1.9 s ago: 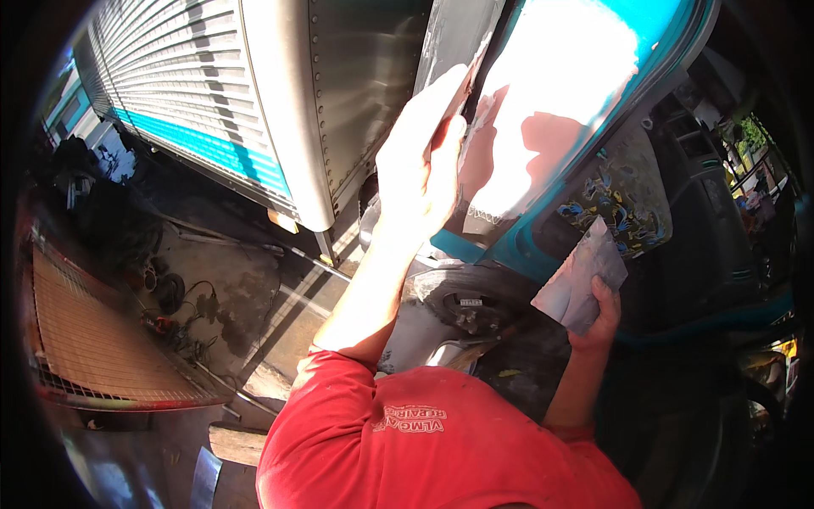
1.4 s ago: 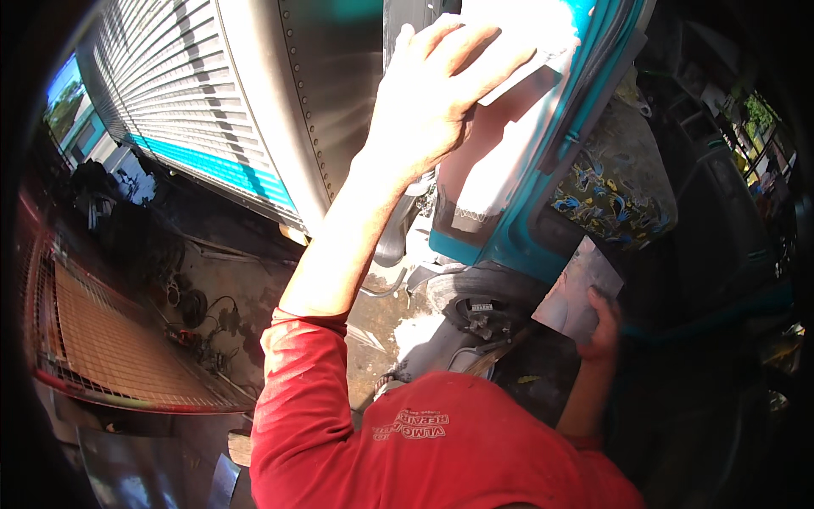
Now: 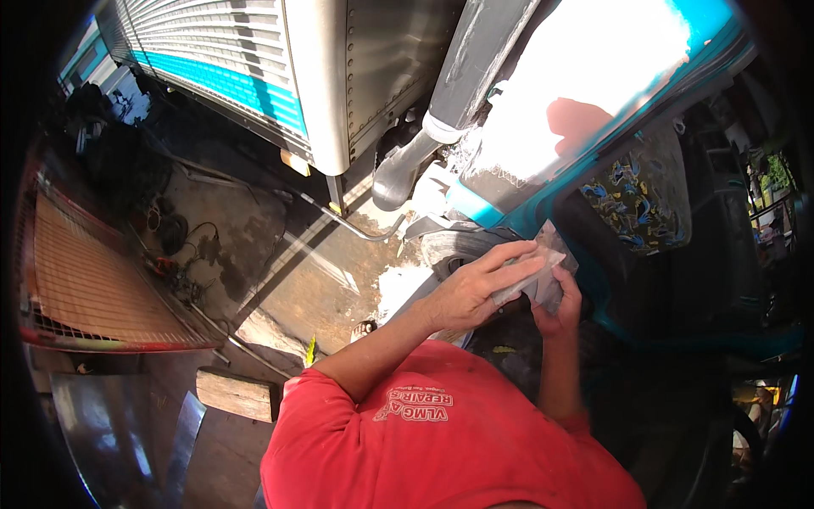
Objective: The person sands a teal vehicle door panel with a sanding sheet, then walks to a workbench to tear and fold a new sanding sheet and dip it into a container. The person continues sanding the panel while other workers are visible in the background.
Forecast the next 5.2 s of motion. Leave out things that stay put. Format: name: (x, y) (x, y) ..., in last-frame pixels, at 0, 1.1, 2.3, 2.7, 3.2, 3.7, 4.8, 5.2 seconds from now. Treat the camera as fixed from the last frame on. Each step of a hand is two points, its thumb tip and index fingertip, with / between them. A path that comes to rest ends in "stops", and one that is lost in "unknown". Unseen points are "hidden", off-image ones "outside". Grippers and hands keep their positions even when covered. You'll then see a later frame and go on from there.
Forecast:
metal putty spreader with pink-stained edge: (532, 274) (539, 150) (516, 254) (517, 51) (458, 126) (462, 246) (463, 235) (487, 186)
metal plate with pink filler blob: (555, 261) (597, 302) (625, 297) (586, 295) (581, 301) (535, 287) (591, 298) (574, 304)
left hand: (503, 281)/(532, 254) (501, 144)/(512, 134) (489, 268)/(506, 251) (519, 69)/(505, 55) (454, 145)/(444, 135) (445, 242)/(455, 236) (447, 238)/(448, 220) (468, 198)/(471, 191)
right hand: (562, 267)/(553, 249) (612, 304)/(603, 278) (633, 299)/(625, 272) (604, 304)/(594, 275) (599, 305)/(589, 285) (548, 281)/(539, 266) (602, 306)/(595, 282) (589, 312)/(586, 289)

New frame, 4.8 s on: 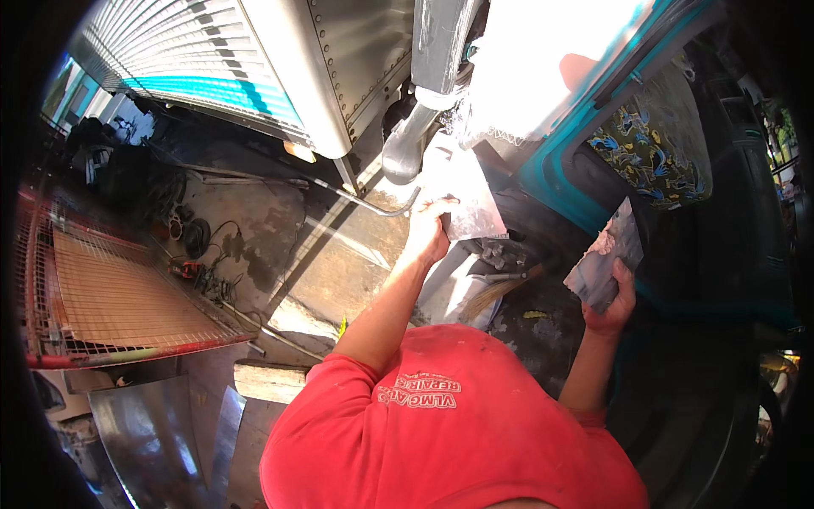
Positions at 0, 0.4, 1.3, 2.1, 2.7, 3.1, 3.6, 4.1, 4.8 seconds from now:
metal putty spreader with pink-stained edge: (468, 201) (489, 148) (475, 175) (476, 362) (461, 412) (430, 390) (405, 292) (395, 283) hidden
metal plate with pink filler blob: (605, 258) (588, 266) (594, 282) outside outside (472, 495) (448, 425) (459, 405) (563, 481)
teal truck door: hidden hidden hidden outside outside outside (665, 442) (691, 395) (733, 375)
left hand: (451, 205)/(451, 188) (471, 162)/(474, 155) (453, 180)/(455, 168) (480, 362)/(484, 359) (458, 413)/(479, 423) (443, 400)/(456, 389) (435, 331)/(445, 323) (440, 333)/(454, 325) (485, 397)/(496, 395)
right hand: (618, 266)/(609, 241) (604, 274)/(600, 248) (611, 287)/(605, 267) outside outside (459, 505)/(450, 486) (433, 439)/(423, 426) (445, 427)/(441, 402) (555, 491)/(552, 474)

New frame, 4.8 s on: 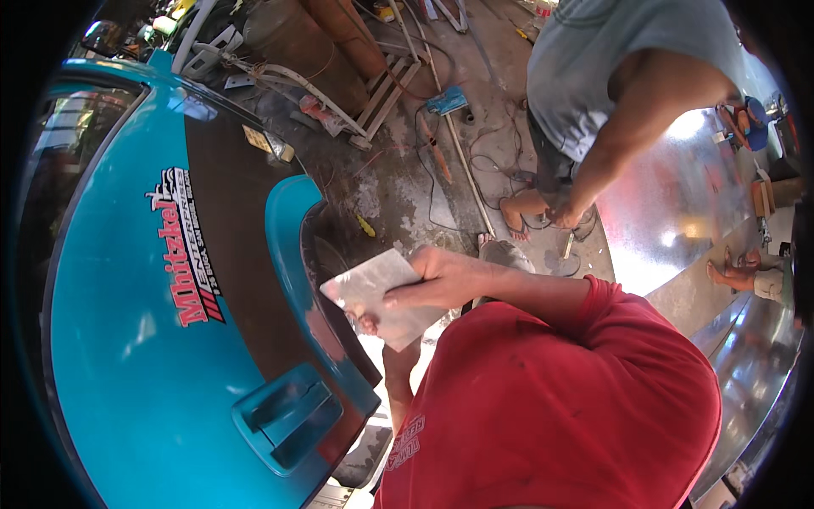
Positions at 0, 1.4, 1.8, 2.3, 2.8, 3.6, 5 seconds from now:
metal plate with pink filler blob: (382, 296) outside outside outside outside outside outside
left hand: (417, 330)/(410, 316) outside outside outside outside outside outside
right hand: (391, 316)/(389, 312) outside outside outside outside outside outside

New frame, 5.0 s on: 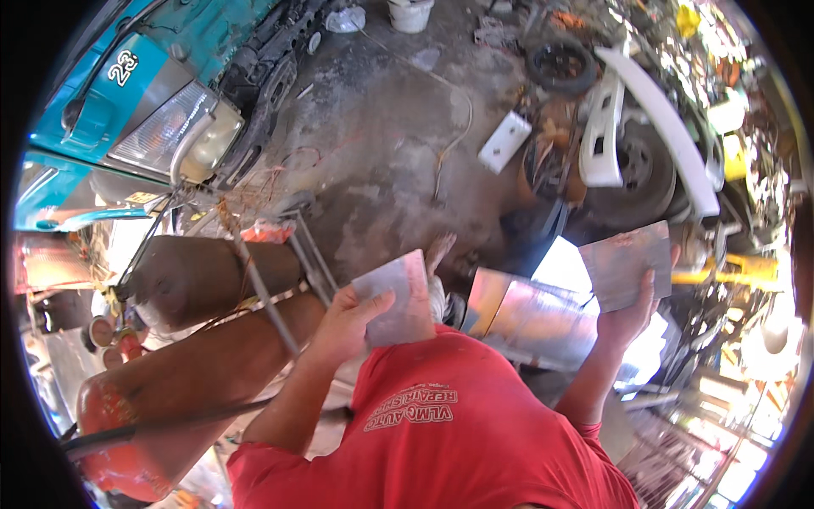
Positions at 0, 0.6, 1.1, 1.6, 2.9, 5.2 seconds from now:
metal putty spreader with pink-stained edge: (394, 299) (568, 16) (562, 12) outside outside outside
metal plate with pink filler blob: (627, 266) (611, 25) (579, 17) outside outside outside
left hand: (390, 296)/(404, 291) (584, 45)/(594, 29) (559, 11)/(565, 2) outside outside outside
right hand: (655, 272)/(666, 247) (627, 23)/(611, 9) (590, 17)/(579, 11) outside outside outside

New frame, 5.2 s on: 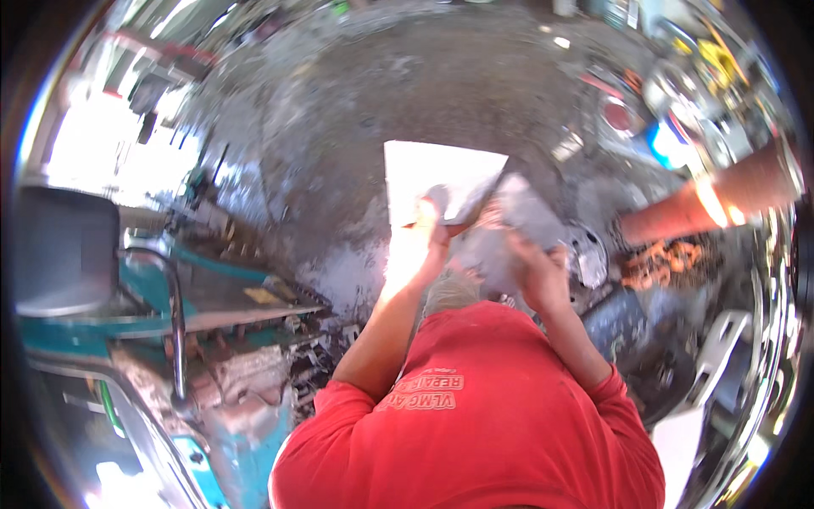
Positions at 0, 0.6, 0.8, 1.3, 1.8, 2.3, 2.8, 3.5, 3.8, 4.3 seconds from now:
metal putty spreader with pink-stained edge: (439, 182) (398, 41) (376, 19) (408, 9) outside outside outside outside outside outside
metal plate with pink filler blob: (511, 233) (463, 59) (455, 35) (415, 0) outside outside outside outside outside outside
left hand: (421, 192)/(444, 182) (401, 48)/(405, 41) (385, 23)/(392, 25) (407, 0)/(423, 5) outside outside outside outside outside outside
right hand: (507, 242)/(505, 232) (462, 57)/(467, 58) (456, 29)/(462, 30) (419, 3)/(415, 7) outside outside outside outside outside outside

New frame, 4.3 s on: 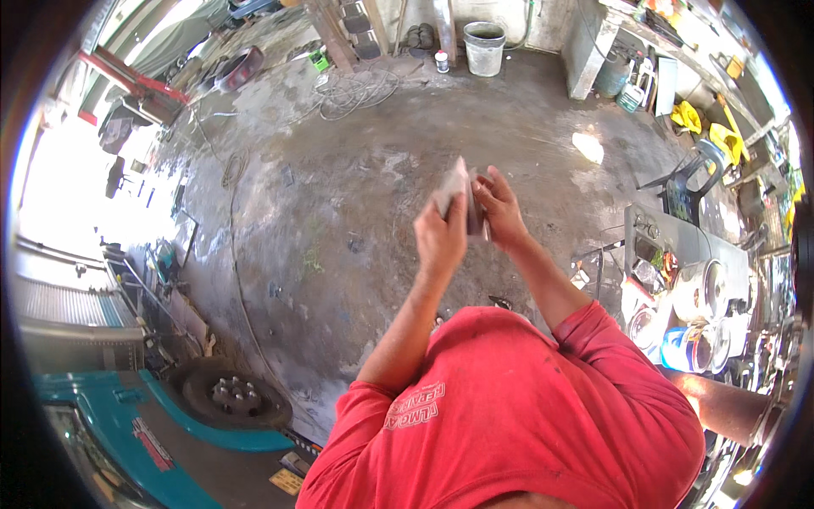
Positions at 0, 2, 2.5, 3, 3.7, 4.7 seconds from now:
metal putty spreader with pink-stained edge: (455, 195) (569, 140) (539, 122) (531, 129) (519, 211) (541, 182)
metal plate with pink filler blob: (481, 206) (591, 183) (560, 162) (568, 161) (559, 184) (581, 216)
left hand: (460, 200)/(455, 195) (566, 154)/(574, 148) (536, 142)/(555, 136) (528, 137)/(552, 135) (537, 198)/(548, 204) (547, 179)/(552, 180)
right hand: (481, 180)/(482, 167) (595, 180)/(589, 179) (567, 156)/(561, 159) (561, 152)/(559, 153) (573, 179)/(562, 177) (597, 218)/(593, 216)

